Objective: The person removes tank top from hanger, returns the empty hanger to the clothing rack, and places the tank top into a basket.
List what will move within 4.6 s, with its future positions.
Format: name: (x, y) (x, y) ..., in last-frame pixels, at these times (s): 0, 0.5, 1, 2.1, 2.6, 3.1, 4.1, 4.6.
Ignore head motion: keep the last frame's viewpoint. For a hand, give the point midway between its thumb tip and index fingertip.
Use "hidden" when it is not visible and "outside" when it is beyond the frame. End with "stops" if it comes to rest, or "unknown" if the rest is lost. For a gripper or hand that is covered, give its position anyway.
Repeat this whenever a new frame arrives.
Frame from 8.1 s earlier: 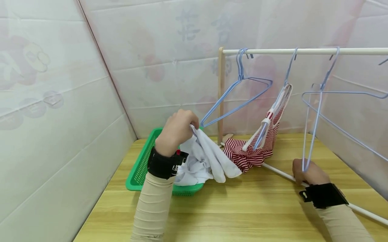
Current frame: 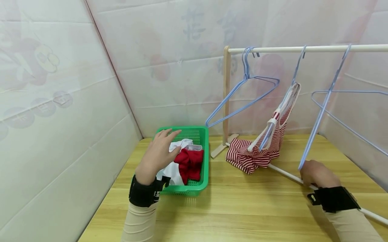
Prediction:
left hand: (183, 140) (182, 142) (182, 143) (179, 146) (156, 149) (147, 161) (142, 166) unknown

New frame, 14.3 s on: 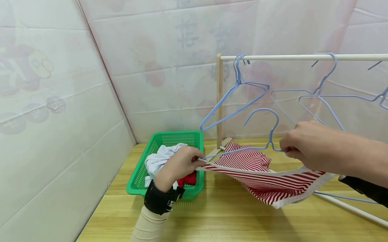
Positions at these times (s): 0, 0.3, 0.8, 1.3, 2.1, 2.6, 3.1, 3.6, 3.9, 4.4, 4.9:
red and white striped tank top: (262, 176) (261, 176) (259, 177) (259, 176) (259, 178) (259, 179) (260, 180) (259, 186) (259, 187) (249, 190) (246, 191)
blue wire hanger: (273, 163) (273, 162) (274, 159) (276, 156) (274, 151) (272, 151) (264, 148) (257, 146) (254, 147) (250, 149) (256, 150)
left hand: (209, 165) (207, 163) (205, 161) (202, 162) (204, 163) (205, 164) (207, 167) (214, 171) (216, 172) (216, 174) (212, 172)
right hand: (296, 155) (297, 154) (300, 150) (305, 146) (301, 145) (298, 146) (289, 143) (276, 138) (276, 139) (276, 140) (281, 140)

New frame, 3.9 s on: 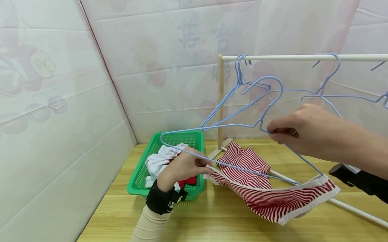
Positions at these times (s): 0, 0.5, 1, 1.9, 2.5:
red and white striped tank top: (259, 188) (249, 191) (246, 192) (242, 193) (241, 193)
blue wire hanger: (255, 147) (251, 150) (257, 150) (273, 148) (280, 148)
left hand: (216, 173) (216, 175) (212, 172) (208, 171) (206, 170)
right hand: (277, 140) (277, 141) (282, 141) (291, 140) (300, 137)

